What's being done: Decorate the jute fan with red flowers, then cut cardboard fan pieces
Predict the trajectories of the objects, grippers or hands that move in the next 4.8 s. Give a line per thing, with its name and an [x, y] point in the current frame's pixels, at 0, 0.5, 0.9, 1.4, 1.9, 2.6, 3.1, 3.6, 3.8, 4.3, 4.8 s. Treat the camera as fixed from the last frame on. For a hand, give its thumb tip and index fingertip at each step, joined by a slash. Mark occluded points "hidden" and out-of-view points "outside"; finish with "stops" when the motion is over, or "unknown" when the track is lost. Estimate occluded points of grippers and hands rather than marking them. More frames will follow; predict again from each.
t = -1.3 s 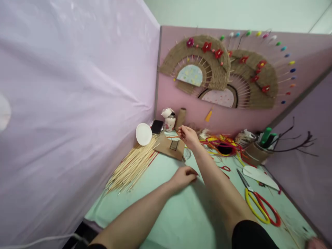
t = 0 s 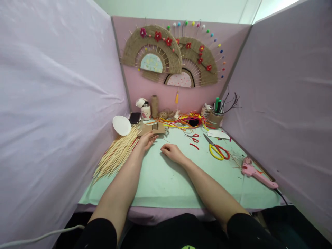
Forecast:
brown cardboard piece with curved cutout: [153, 129] [148, 118] [144, 117] [135, 123] [154, 126] [158, 126] [167, 131] [178, 134] [177, 136] [178, 169] [179, 167]
left hand: [154, 133]/[153, 130] [138, 124]/[140, 123] [133, 124]/[135, 123] [144, 131]/[140, 134] [156, 135]/[150, 139] [158, 139]/[152, 142] [168, 143]/[166, 143] [162, 134]/[163, 136] [164, 140]/[162, 142] [160, 150]/[154, 154] [166, 139]/[165, 139]
right hand: [162, 150]/[160, 152] [162, 150]/[160, 152] [164, 148]/[162, 150] [181, 137]/[179, 137] [196, 139]/[194, 137] [189, 141]/[190, 140] [178, 135]/[176, 130] [188, 138]/[187, 136] [187, 139]/[187, 138] [184, 155]/[190, 157] [186, 153]/[193, 157]

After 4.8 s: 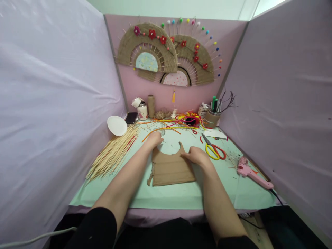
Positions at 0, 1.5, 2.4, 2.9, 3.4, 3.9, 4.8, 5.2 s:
brown cardboard piece with curved cutout: [172, 168] [167, 161] stops
clear plastic protractor: [162, 132] [161, 129] [168, 149] [171, 163] [171, 167] [171, 169] [171, 168] [168, 169]
left hand: [162, 139]/[160, 139] [158, 132]/[158, 127] [165, 154]/[165, 148] [167, 166]/[171, 156] [168, 171]/[172, 160] [169, 171]/[174, 161] [169, 171]/[170, 164] [184, 190]/[179, 172]
right hand: [181, 153]/[189, 157] [179, 152]/[183, 153] [175, 163]/[174, 150] [177, 161]/[175, 157] [177, 166]/[175, 164] [176, 172]/[170, 161] [176, 171]/[170, 163] [176, 169]/[171, 164]

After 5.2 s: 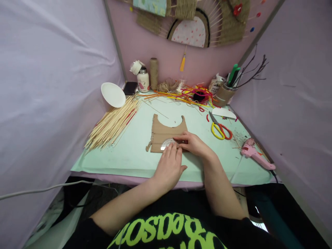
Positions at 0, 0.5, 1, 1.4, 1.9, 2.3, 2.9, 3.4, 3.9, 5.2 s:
left hand: [184, 164]/[180, 148] [183, 161]/[180, 147] [172, 153]/[178, 147] [168, 152]/[176, 141] [166, 150]/[175, 139] [166, 150]/[175, 140] [174, 157]/[180, 146] [168, 147]/[173, 144] stops
right hand: [178, 145]/[173, 140] [180, 142]/[174, 136] [185, 135]/[179, 131] [178, 145]/[173, 140] [179, 145]/[172, 139] [178, 146]/[172, 139] [178, 145]/[172, 139] [179, 146]/[172, 139] [178, 146]/[172, 139] [208, 125]/[212, 121]

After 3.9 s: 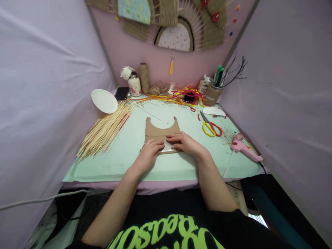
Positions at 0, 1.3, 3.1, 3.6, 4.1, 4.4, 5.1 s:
marker pen with red end: hidden hidden hidden hidden [223, 108] [230, 103] [216, 103]
scissors with red and yellow handles: [209, 127] [207, 125] [203, 119] stops
right hand: [171, 147]/[165, 141] [200, 124]/[203, 120] [214, 107]/[217, 106] [211, 110]/[215, 108] [221, 107]/[222, 105] [230, 107]/[233, 108] [212, 111]/[212, 114]

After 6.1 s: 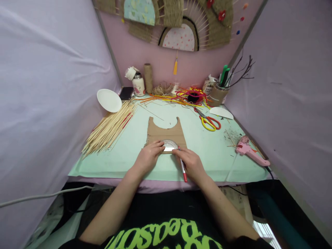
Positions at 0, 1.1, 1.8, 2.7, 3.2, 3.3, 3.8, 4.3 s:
marker pen with red end: [183, 167] [185, 154] [181, 154] [181, 154] [181, 154] [185, 154] [180, 160] [180, 160]
right hand: [179, 156]/[170, 151] [173, 150]/[175, 153] [171, 152]/[171, 154] [170, 152]/[171, 155] [170, 152]/[171, 155] [172, 151]/[173, 154] stops

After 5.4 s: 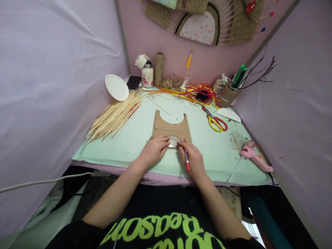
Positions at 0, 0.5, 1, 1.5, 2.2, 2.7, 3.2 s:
left hand: [168, 146]/[172, 144] [167, 146]/[172, 144] [167, 146]/[172, 144] [167, 146]/[172, 144] [169, 147]/[172, 145] [172, 154]/[175, 145] [171, 151]/[176, 142]

